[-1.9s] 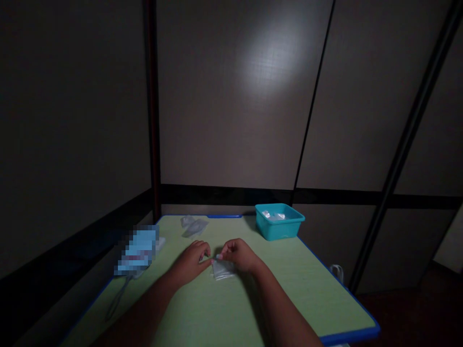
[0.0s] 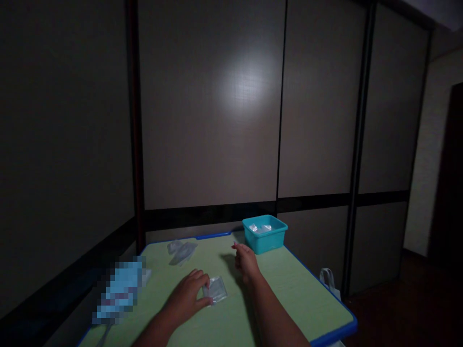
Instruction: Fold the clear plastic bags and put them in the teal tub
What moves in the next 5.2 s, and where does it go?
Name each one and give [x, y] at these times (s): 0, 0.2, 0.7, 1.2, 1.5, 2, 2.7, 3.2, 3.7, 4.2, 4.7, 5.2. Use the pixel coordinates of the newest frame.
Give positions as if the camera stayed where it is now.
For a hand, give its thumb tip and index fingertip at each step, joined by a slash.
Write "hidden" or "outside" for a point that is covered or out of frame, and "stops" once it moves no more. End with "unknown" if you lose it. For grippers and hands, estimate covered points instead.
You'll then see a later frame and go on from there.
right hand: [237, 241]/[235, 248] [251, 235]/[245, 237] [249, 236]/[245, 237] [252, 234]/[249, 239] [228, 260]/[235, 261] [225, 274]/[227, 274] [232, 255]/[238, 256] [249, 237]/[251, 244] [222, 268]/[224, 268] [224, 289]/[220, 282] [226, 291]/[223, 278] [227, 293]/[224, 278]

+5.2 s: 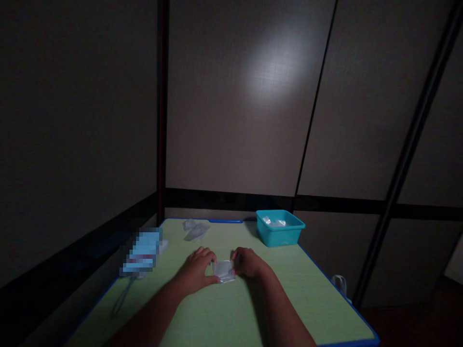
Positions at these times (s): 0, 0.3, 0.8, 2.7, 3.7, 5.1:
small folded clear plastic bag: [224, 271] [224, 271] [225, 271] [225, 272] [222, 268] [218, 248]
left hand: [216, 283]/[216, 265] [217, 283]/[216, 266] [219, 276]/[222, 265] [220, 281]/[225, 266] [220, 259]/[224, 246] [217, 243]/[219, 246]
right hand: [235, 276]/[233, 262] [235, 276]/[233, 262] [239, 245]/[237, 249] unknown

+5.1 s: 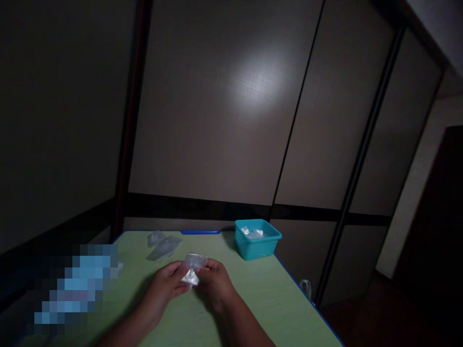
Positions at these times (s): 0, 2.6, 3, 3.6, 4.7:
small folded clear plastic bag: [192, 270] hidden [258, 233] stops
large clear plastic bag: [164, 248] [164, 248] [164, 247] [178, 261] [183, 275]
left hand: [191, 264]/[192, 266] [187, 274]/[182, 261] [177, 268]/[168, 260] [173, 251]/[170, 255] [184, 256]/[181, 245]

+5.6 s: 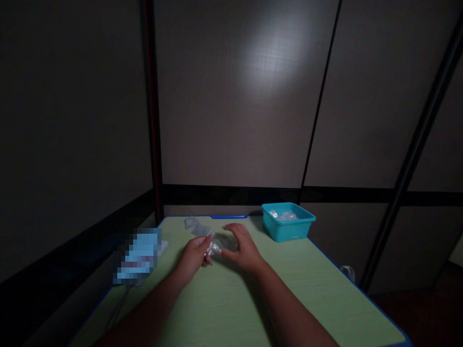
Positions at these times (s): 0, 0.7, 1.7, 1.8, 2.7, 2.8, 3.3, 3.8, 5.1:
large clear plastic bag: [213, 247] [221, 245] [215, 251] [214, 248] [216, 246] [217, 249] [222, 253] [223, 258] [226, 268]
left hand: [215, 236]/[212, 248] [223, 246]/[221, 247] unknown
right hand: [224, 247]/[226, 231] [225, 240]/[229, 249] [219, 252]/[224, 253] [220, 250]/[223, 251] [222, 244]/[223, 239] [221, 247]/[221, 240] [220, 249]/[226, 246] [219, 259]/[220, 245] [244, 221]/[244, 232]

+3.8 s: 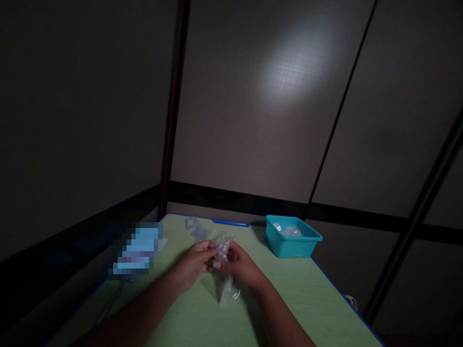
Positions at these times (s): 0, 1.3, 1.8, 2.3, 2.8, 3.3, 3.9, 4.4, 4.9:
large clear plastic bag: [224, 266] [227, 277] [226, 276] [217, 263] [221, 270] [225, 257] [226, 265] [227, 278] [229, 279]
left hand: [219, 247]/[221, 248] [217, 244]/[217, 243] [220, 252]/[220, 249] [214, 241]/[214, 239] [207, 239]/[204, 241] [215, 243]/[217, 244] [213, 241]/[213, 242] [216, 251]/[215, 245] [217, 257]/[218, 247]
right hand: [219, 267]/[221, 251] [248, 230]/[247, 241] [258, 226]/[246, 235] [233, 242]/[234, 245] [237, 241]/[242, 246] [235, 243]/[238, 236] [244, 236]/[245, 238] [241, 242]/[243, 249] [250, 234]/[245, 242]

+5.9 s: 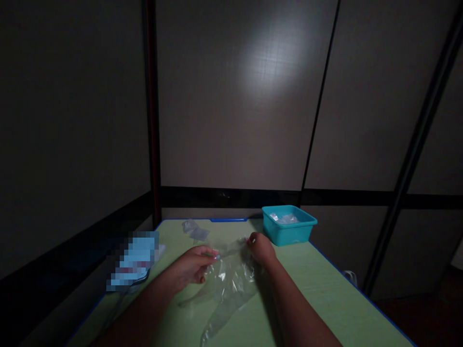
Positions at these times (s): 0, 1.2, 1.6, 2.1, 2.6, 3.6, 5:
large clear plastic bag: [230, 280] [233, 272] [227, 280] [228, 274] [229, 277] [221, 272] [228, 267]
left hand: [218, 257]/[218, 255] [222, 286]/[226, 258] [222, 291]/[224, 256] [220, 268]/[219, 254] [221, 290]/[221, 257] [205, 263]/[199, 250] [219, 279]/[213, 274]
right hand: [247, 240]/[250, 244] [257, 243]/[257, 245] [230, 252]/[231, 236] [232, 257]/[236, 240] [230, 249]/[227, 236] [227, 269]/[231, 243] unknown

